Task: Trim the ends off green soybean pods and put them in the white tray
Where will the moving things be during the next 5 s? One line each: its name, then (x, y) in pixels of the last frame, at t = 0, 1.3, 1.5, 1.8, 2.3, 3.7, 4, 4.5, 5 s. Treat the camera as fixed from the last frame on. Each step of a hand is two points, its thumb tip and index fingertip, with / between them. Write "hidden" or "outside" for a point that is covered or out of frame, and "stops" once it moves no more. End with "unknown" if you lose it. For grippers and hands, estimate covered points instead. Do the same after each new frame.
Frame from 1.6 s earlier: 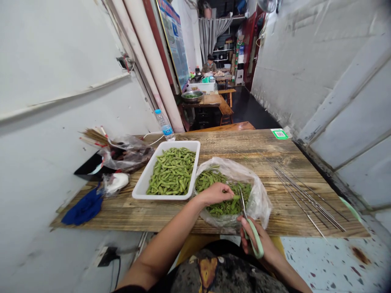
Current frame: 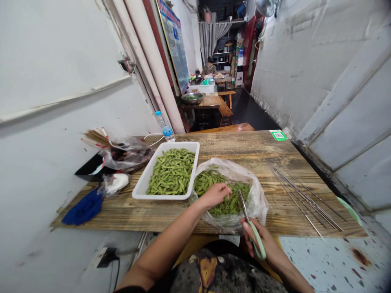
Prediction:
left hand: (232, 190)/(232, 195) (232, 197)/(229, 196) (234, 199)/(232, 198) (235, 201)/(233, 202) (236, 190)/(231, 190) (216, 192)/(220, 194) (219, 192)/(221, 193) (229, 198)/(227, 206) (231, 202)/(230, 206)
right hand: (243, 222)/(240, 224) (239, 223)/(237, 228) (238, 221)/(237, 225) (237, 224)/(238, 230) (243, 220)/(237, 222) (240, 224)/(236, 221) (240, 225)/(236, 224) (237, 226)/(234, 220) (235, 224)/(233, 227)

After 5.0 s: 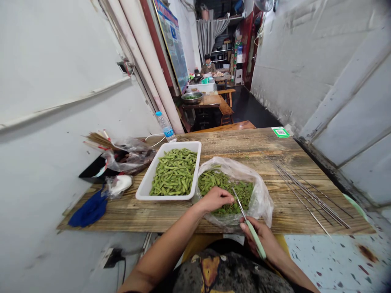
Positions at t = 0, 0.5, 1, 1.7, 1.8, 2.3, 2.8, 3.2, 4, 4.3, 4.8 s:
small bunch of green soybean pods: (232, 199) (231, 193) (236, 201) (222, 188) (216, 176) hidden hidden hidden hidden hidden hidden
left hand: (235, 201)/(234, 205) (235, 190)/(229, 189) (241, 198)/(233, 199) (227, 184)/(224, 184) (220, 178)/(219, 174) (225, 192)/(225, 195) (222, 200)/(221, 200) (234, 197)/(230, 196) (232, 202)/(233, 202) (235, 203)/(234, 202) (238, 198)/(236, 197)
right hand: (240, 224)/(238, 226) (247, 221)/(239, 224) (246, 218)/(240, 219) (245, 221)/(241, 218) (248, 220)/(242, 218) (249, 224)/(243, 222) (247, 223)/(242, 221) (245, 225)/(240, 223) (243, 228)/(239, 229) (243, 230)/(242, 231) (247, 224)/(244, 224)

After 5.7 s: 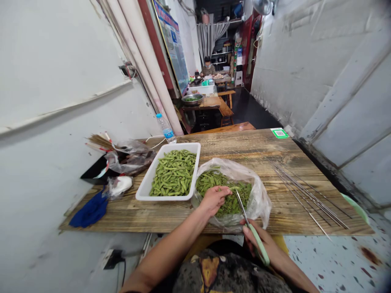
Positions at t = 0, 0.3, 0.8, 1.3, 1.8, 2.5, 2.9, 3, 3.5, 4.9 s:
small bunch of green soybean pods: (232, 189) (233, 192) (230, 192) (230, 195) (221, 188) hidden hidden hidden hidden hidden
small bunch of green soybean pods: hidden hidden hidden hidden hidden hidden (227, 179) (228, 184) (232, 193) (231, 197)
left hand: (231, 190)/(228, 190) (234, 196)/(227, 193) (233, 188)/(231, 192) (234, 196)/(233, 197) (224, 186)/(222, 190) unknown
right hand: (244, 227)/(239, 225) (246, 220)/(241, 219) (241, 226)/(238, 223) (241, 227)/(239, 221) (241, 227)/(237, 224) (240, 226)/(237, 222) (243, 225)/(239, 221) (243, 223)/(239, 219) (240, 221)/(237, 221) (241, 219)/(243, 229)

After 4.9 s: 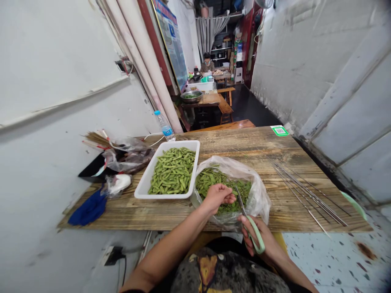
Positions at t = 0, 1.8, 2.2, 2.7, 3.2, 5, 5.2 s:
small bunch of green soybean pods: hidden hidden (224, 180) (225, 190) (225, 187) (226, 190) (226, 190)
left hand: (232, 188)/(229, 190) (223, 183)/(226, 185) (226, 184)/(226, 185) (226, 194)/(226, 195) (232, 191)/(227, 190) (233, 191)/(230, 188) (231, 187)/(227, 187)
right hand: (241, 217)/(242, 227) (243, 224)/(238, 222) (244, 224)/(239, 223) (238, 221)/(234, 217) (239, 219)/(236, 216) (242, 224)/(241, 214) unknown

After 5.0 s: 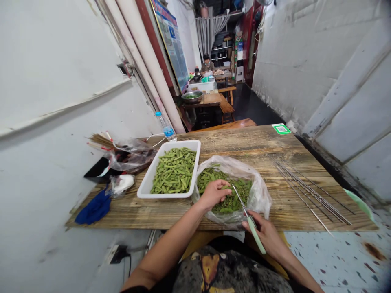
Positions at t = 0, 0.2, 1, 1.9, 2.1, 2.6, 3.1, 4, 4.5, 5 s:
left hand: (233, 190)/(231, 187) (232, 186)/(228, 186) (236, 188)/(231, 192) (235, 190)/(231, 194) (234, 193)/(236, 193) (206, 180)/(209, 178) (216, 198)/(221, 187) (224, 179)/(225, 183) (233, 194)/(235, 196) (234, 189)/(229, 188)

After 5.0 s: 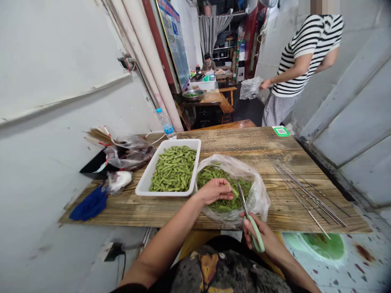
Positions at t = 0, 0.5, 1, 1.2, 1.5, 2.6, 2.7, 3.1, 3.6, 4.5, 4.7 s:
small bunch of green soybean pods: (234, 192) (237, 192) (216, 182) (218, 180) (218, 181) (229, 188) (231, 191) stops
left hand: (234, 188)/(230, 188) (238, 190)/(228, 194) (222, 182)/(218, 180) (220, 184)/(223, 171) (226, 183)/(227, 184) (236, 190)/(233, 189) (236, 191)/(234, 190) (236, 194)/(235, 193) (236, 195)/(235, 196) (239, 191)/(229, 193) (234, 188)/(226, 191)

